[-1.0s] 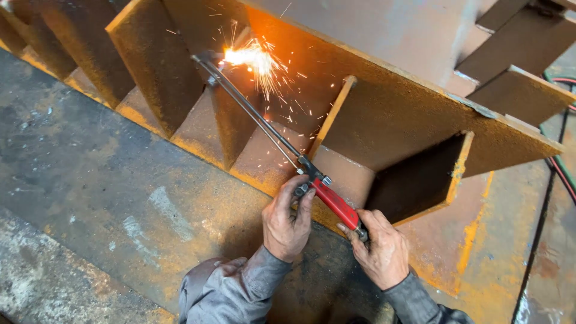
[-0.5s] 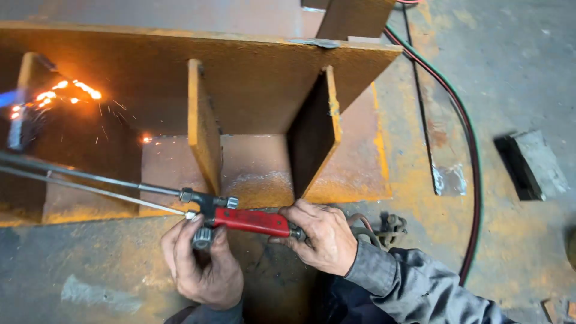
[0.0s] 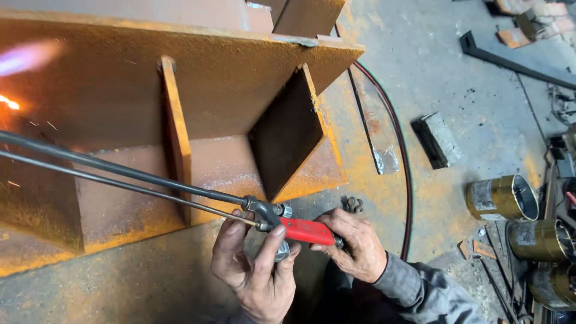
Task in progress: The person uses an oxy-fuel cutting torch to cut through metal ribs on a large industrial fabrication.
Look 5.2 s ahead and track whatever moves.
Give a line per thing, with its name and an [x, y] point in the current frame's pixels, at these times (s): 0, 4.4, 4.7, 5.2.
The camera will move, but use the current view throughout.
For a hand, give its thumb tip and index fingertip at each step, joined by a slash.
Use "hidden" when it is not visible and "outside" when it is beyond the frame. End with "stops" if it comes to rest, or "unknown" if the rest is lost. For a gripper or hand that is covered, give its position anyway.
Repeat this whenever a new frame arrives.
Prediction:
oxy-fuel cutting torch with red handle: [258, 208] [362, 175] [363, 158] [355, 160]
right hand: [310, 251]/[314, 225] [390, 192]/[384, 178] [395, 184]/[395, 173] [390, 183]/[391, 172]

